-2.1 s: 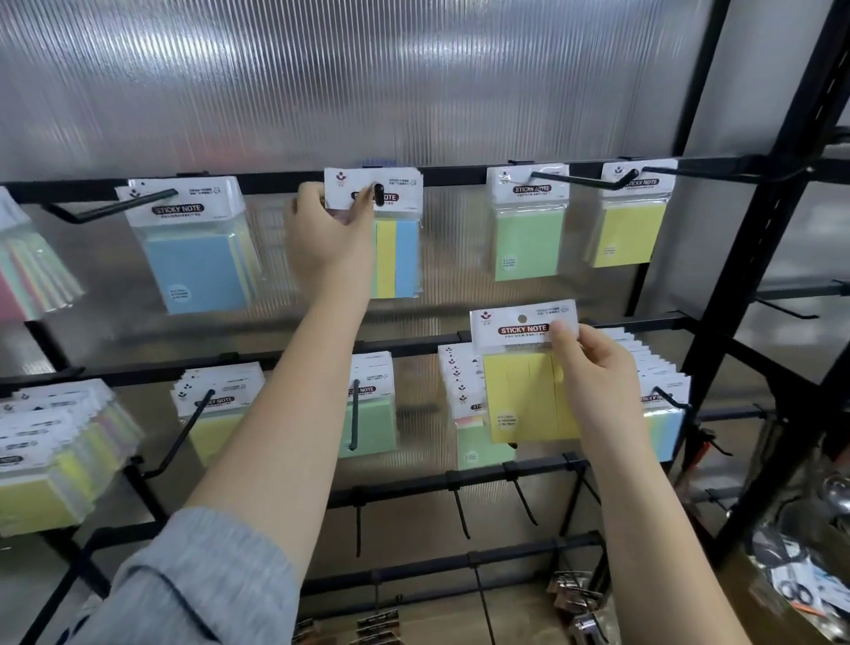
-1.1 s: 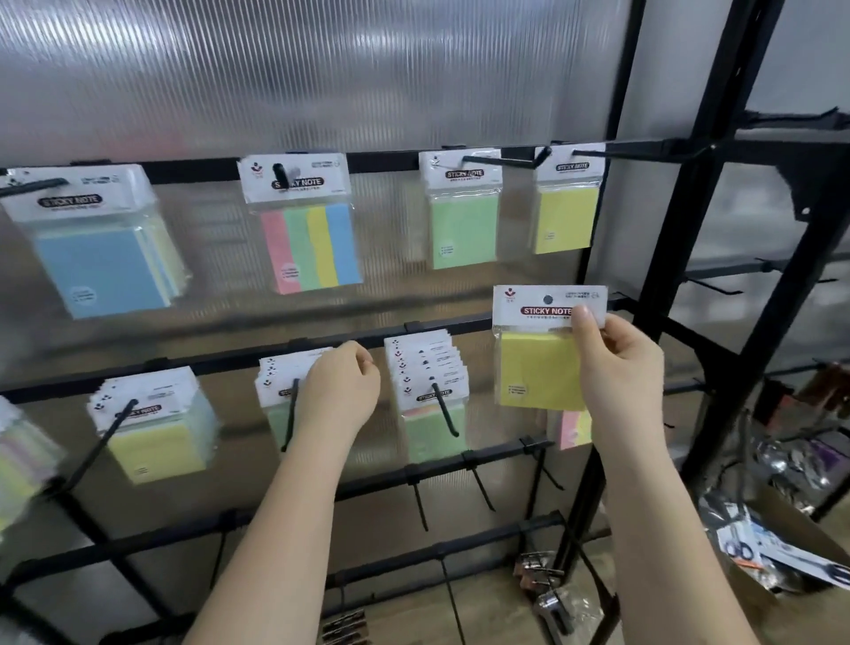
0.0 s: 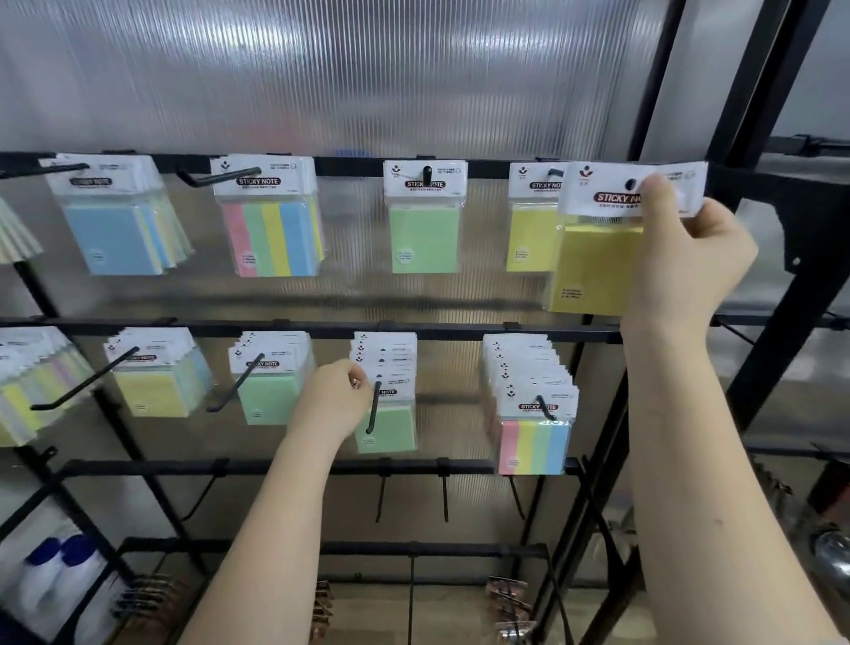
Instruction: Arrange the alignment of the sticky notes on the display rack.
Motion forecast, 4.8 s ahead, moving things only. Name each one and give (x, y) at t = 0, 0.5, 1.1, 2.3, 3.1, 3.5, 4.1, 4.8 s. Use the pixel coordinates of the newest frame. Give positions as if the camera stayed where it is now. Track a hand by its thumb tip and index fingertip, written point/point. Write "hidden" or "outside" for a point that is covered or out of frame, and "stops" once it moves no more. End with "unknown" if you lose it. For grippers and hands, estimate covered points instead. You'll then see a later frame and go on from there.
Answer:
yellow sticky note pack: (615, 242) (593, 241) (542, 217) stops
green sticky note pack: (386, 416) (386, 416) (388, 416) (374, 451) (348, 423) (353, 392) (396, 278) (420, 239)
multicolor striped sticky note pack: (535, 431) (535, 431) (535, 431) (522, 431) (529, 433) (524, 434) (547, 453) (534, 447)
left hand: (362, 376)/(368, 377) (361, 372)/(366, 369) (363, 389)/(365, 378) (350, 398)/(363, 419) (352, 351)/(363, 373) (340, 325)/(351, 348) (374, 192)/(381, 223) (419, 146)/(405, 188)
right hand: (651, 177)/(653, 226) (623, 185)/(622, 218) (560, 176)/(582, 182) (560, 361)/(551, 354) (563, 416)/(571, 404) (553, 427)/(541, 445) (597, 436)/(574, 459) (581, 424)/(564, 462)

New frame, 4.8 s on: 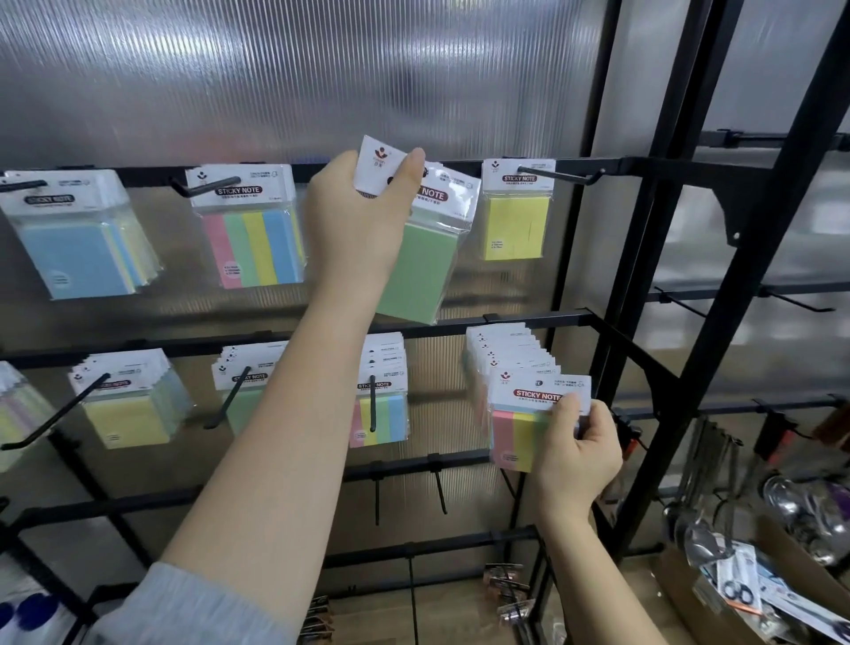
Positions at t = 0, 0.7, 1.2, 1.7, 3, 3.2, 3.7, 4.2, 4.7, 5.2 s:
multicolor striped sticky note pack: (534, 423) (526, 404) (507, 389) (328, 328) (216, 238) (229, 238) (247, 231) stops
left hand: (412, 148)/(398, 188) (399, 163)/(384, 168) (352, 214)/(360, 225) (161, 414)/(180, 420) (155, 395)/(163, 395) (159, 391)/(168, 393) (165, 395)/(177, 393) (179, 401)/(191, 399) (192, 396)/(205, 397) (191, 404)/(205, 403)
right hand: (577, 395)/(565, 431) (565, 367)/(560, 405) (544, 348)/(545, 394) (334, 272)/(338, 294) (237, 175)/(220, 170) (245, 176)/(236, 161) (271, 189)/(268, 170) (342, 284)/(334, 276) (403, 398)/(385, 412) (387, 412)/(404, 402)

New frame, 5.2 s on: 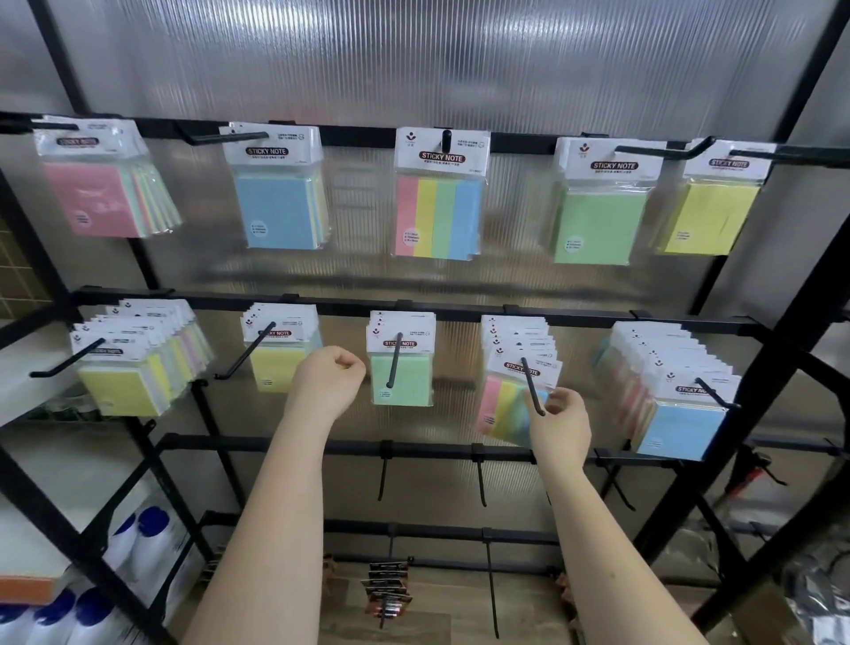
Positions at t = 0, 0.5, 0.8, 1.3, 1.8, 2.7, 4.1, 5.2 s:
multicolor striped sticky note pack: (514, 400) (533, 416) (571, 444) (574, 425) (511, 376) (481, 361) (735, 370) (741, 363)
green sticky note pack: (401, 366) (401, 366) (403, 365) (414, 380) (359, 431) (259, 339) (686, 205) (607, 200)
left hand: (353, 362)/(364, 363) (378, 368)/(369, 351) (386, 371)/(369, 357) (395, 358)/(404, 365) (356, 371)/(360, 396) (244, 275)/(261, 296) (702, 133)/(695, 139) (601, 140)/(589, 146)
right hand: (534, 398)/(547, 391) (543, 383)/(554, 416) (560, 395)/(592, 413) (571, 364)/(582, 388) (504, 325)/(504, 361) (489, 304)/(482, 337) (756, 318)/(739, 346) (763, 310)/(746, 332)

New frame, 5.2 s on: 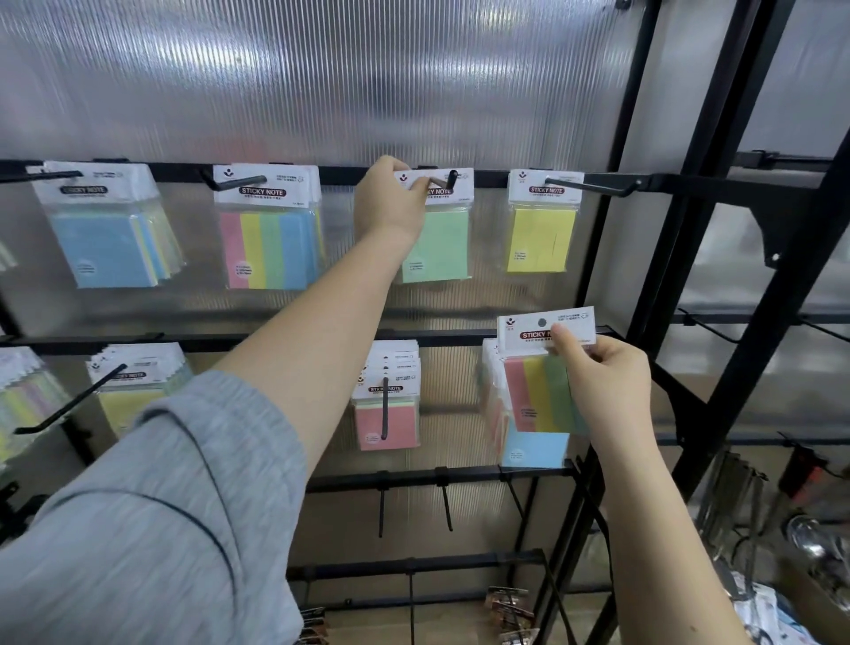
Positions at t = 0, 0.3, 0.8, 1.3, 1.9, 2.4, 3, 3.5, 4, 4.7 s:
multicolor striped sticky note pack: (547, 372) (541, 372) (486, 381) (344, 372) (196, 230) (191, 233) (191, 241) (227, 246) (263, 228) (267, 231)
left hand: (420, 172)/(411, 178) (399, 187)/(391, 185) (292, 265)/(298, 271) (91, 355)/(110, 359) (52, 390)/(66, 390) (61, 378)/(76, 378) (66, 374)/(81, 372) (74, 377)/(88, 377) (73, 374)/(86, 375) (90, 395)/(97, 374)
right hand: (557, 322)/(543, 343) (552, 321)/(538, 341) (495, 326)/(498, 366) (352, 322)/(361, 371) (176, 145)/(195, 193) (206, 169)/(187, 186) (213, 180)/(211, 214) (237, 172)/(246, 212) (277, 186)/(280, 166) (285, 326)/(288, 323)

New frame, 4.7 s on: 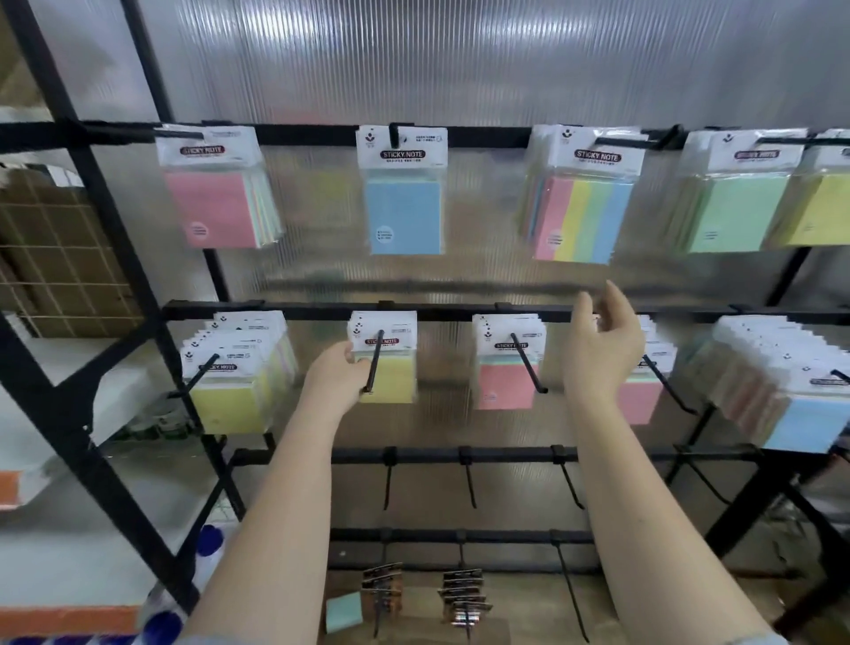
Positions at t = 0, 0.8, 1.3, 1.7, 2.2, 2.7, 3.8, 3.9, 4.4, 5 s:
pink sticky note pack: (507, 371) (500, 379) (540, 415) (565, 426) (540, 388) (587, 365) (617, 340) (560, 338) (283, 298) (86, 144)
yellow sticky note pack: (384, 364) (393, 369) (386, 374) (390, 394) (353, 432) (394, 389) (375, 383) (324, 388) (113, 420) (92, 381)
left hand: (364, 359)/(352, 340) (376, 361)/(365, 357) (366, 354)/(361, 378) (353, 364)/(358, 377) (334, 366)/(325, 399) (373, 310)/(374, 350) (341, 303)/(340, 346) (286, 309)/(279, 352) (54, 332)/(56, 377) (26, 299)/(33, 337)
right hand: (583, 297)/(582, 294) (527, 368)/(525, 371) (553, 361)/(549, 387) (565, 353)/(574, 384) (563, 318)/(576, 370) (634, 300)/(633, 357) (648, 280)/(663, 325) (587, 278)/(590, 326) (273, 235)/(272, 265) (21, 45)/(37, 62)

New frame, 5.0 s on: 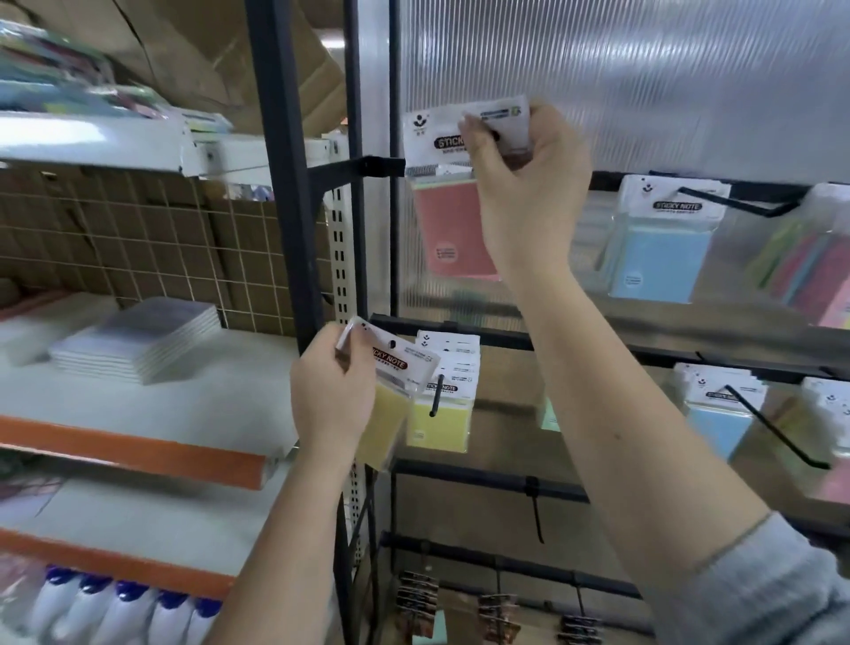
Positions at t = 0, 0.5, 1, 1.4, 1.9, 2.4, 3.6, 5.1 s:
pink sticky note pack: (466, 194) (464, 238) (470, 246) (471, 242) (470, 232) (470, 232) hidden hidden
yellow sticky note pack: (386, 395) (383, 389) (383, 390) (385, 396) (387, 399) (514, 414) outside outside
left hand: (358, 319)/(369, 355) (353, 314)/(360, 345) (352, 318)/(363, 346) (354, 321)/(365, 347) (354, 320)/(367, 342) (499, 330)/(497, 363) outside outside
right hand: (468, 115)/(475, 129) (472, 164)/(472, 174) (486, 176)/(476, 181) (483, 181)/(488, 201) (537, 233)/(534, 212) (711, 408)/(680, 430) outside outside

